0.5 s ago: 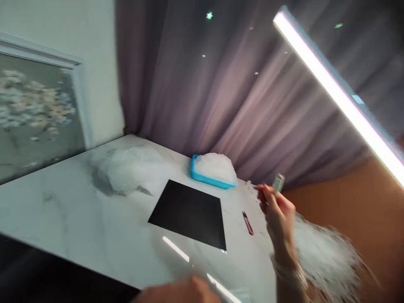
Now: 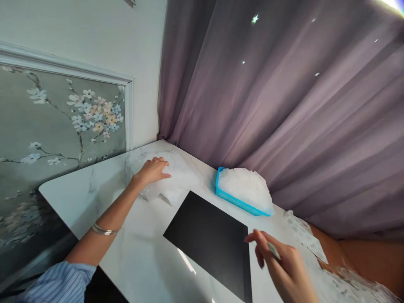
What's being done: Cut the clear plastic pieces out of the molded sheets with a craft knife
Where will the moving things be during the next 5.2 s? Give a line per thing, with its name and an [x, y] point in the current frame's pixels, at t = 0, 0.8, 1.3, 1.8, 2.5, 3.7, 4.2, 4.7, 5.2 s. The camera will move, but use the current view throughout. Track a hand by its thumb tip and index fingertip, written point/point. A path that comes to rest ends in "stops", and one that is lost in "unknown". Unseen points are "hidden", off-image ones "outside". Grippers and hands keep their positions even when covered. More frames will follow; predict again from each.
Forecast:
white-handled craft knife: [272, 250] [224, 179] [247, 185] [244, 221] [282, 203] outside [326, 286] [308, 280] [300, 280]
clear molded plastic sheet: [157, 173] [167, 163] [197, 205] [201, 229] [231, 204] [209, 230] stops
left hand: [172, 168]/[171, 164] [174, 130]/[179, 138] [178, 181]/[185, 184] [200, 190]/[203, 197] [201, 189]/[208, 189] [176, 242]/[192, 233] unknown
right hand: [254, 238]/[247, 249] [210, 180]/[207, 178] [232, 191]/[228, 187] [236, 238]/[240, 238] [271, 209]/[273, 213] outside [301, 257]/[303, 258] [287, 257]/[294, 263] [282, 258]/[279, 253]

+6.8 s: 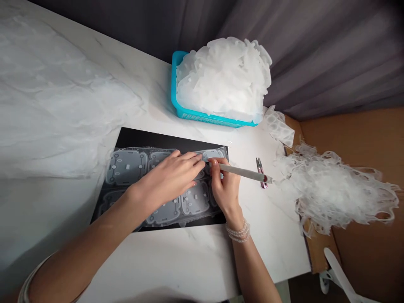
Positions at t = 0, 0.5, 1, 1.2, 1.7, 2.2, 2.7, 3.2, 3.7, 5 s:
white-handled craft knife: [239, 172] [277, 240] [270, 233] [260, 178] [228, 166] [226, 173] [224, 172] [204, 191] [193, 184] [260, 196]
clear molded plastic sheet: [165, 187] [168, 186] [170, 191] [163, 192] [167, 196] stops
clear rounded plastic piece: [213, 157] [215, 159] [208, 155] [208, 154] [206, 153] [206, 153] [206, 153] [206, 153] [206, 153] [205, 175]
clear rounded plastic piece: [220, 190] [220, 188] [220, 181] [219, 182] hidden hidden hidden hidden hidden [230, 187]
left hand: [196, 179]/[205, 164] [181, 170]/[184, 147] [164, 174]/[162, 144] [191, 176]/[196, 158] [191, 177]/[198, 163] [190, 177]/[195, 165] [188, 179]/[195, 162] [187, 179]/[195, 162] [185, 180]/[194, 164] [223, 174]/[218, 171]
right hand: [215, 162]/[208, 163] [236, 194]/[226, 187] [236, 198]/[227, 190] [227, 166]/[221, 161] [205, 159]/[200, 161] [203, 163]/[199, 166] [202, 162]/[197, 164] [200, 168]/[192, 161] [195, 165]/[189, 154] [233, 179]/[244, 176]

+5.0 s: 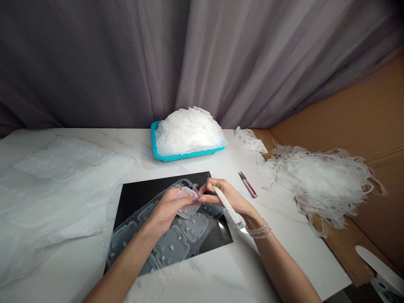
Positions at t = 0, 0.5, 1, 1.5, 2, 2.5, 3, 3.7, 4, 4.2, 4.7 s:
white-handled craft knife: [226, 205] [212, 209] [230, 205] [240, 212] [217, 229] [249, 199] [250, 145] [266, 139] [260, 210] [248, 218] [231, 223]
clear rounded plastic piece: [188, 202] [186, 194] [183, 189] [185, 191] [180, 189] [194, 180] [230, 116] hidden hidden hidden hidden
left hand: [200, 196]/[199, 196] [192, 187]/[191, 189] [183, 176]/[188, 174] [182, 178]/[192, 170] [168, 171]/[183, 164] [182, 184]/[189, 171] [169, 172]/[177, 166] [173, 181]/[184, 178] [187, 221]/[200, 213] [196, 235]/[207, 217] [200, 242]/[206, 215]
right hand: [200, 198]/[214, 193] [203, 188]/[212, 192] [200, 183]/[216, 189] [202, 184]/[224, 195] [193, 202]/[208, 217] [205, 178]/[225, 188] [235, 118]/[245, 135] [249, 122]/[232, 125] [234, 194]/[227, 187] [221, 207]/[216, 204] [210, 214]/[204, 215]

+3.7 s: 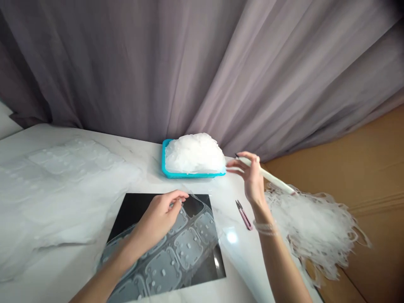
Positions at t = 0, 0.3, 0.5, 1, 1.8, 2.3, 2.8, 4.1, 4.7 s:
white-handled craft knife: [266, 175] [257, 242] [245, 249] [228, 252] [219, 271] [207, 291] [313, 250] [252, 230] [252, 230]
clear rounded plastic piece: [206, 227] [206, 227] [206, 227] [206, 227] [206, 227] [206, 227] [266, 225] [222, 224] [220, 224]
left hand: [182, 198]/[190, 197] [186, 242]/[198, 237] [191, 262]/[203, 243] [193, 271]/[202, 240] [191, 272]/[199, 243] [189, 270]/[198, 243] [191, 271]/[200, 244] [207, 222]/[212, 211] [205, 219]/[206, 206]
right hand: [253, 158]/[239, 157] [234, 221]/[227, 213] [220, 233]/[214, 229] [208, 239]/[202, 239] [204, 247]/[197, 239] [202, 249]/[193, 236] [284, 226]/[284, 224] [243, 222]/[241, 217] [243, 224]/[241, 218]

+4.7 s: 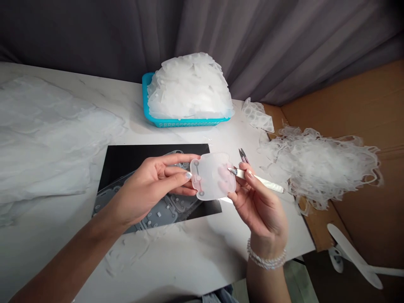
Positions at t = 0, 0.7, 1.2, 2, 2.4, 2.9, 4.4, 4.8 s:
white-handled craft knife: [256, 178] [222, 76] [224, 185] [248, 184] [216, 229] [209, 232] [177, 259] [229, 221]
clear molded plastic sheet: [146, 198] [146, 198] [144, 214] [148, 199] stops
clear rounded plastic piece: hidden [191, 199] [183, 199] [186, 197] [181, 196] [181, 196] [181, 196] [187, 189]
left hand: [194, 170]/[199, 155] [188, 180]/[202, 172] [193, 156]/[198, 161] [163, 207]/[175, 201] [160, 214]/[172, 208] [162, 216]/[171, 208] [160, 219]/[168, 209] [155, 216]/[173, 210]
right hand: [245, 172]/[243, 166] [212, 40]/[206, 32] [204, 165]/[218, 167] [238, 165]/[230, 168] [187, 208]/[183, 197] [180, 212]/[176, 210] [175, 218]/[163, 206] [212, 198]/[204, 191]

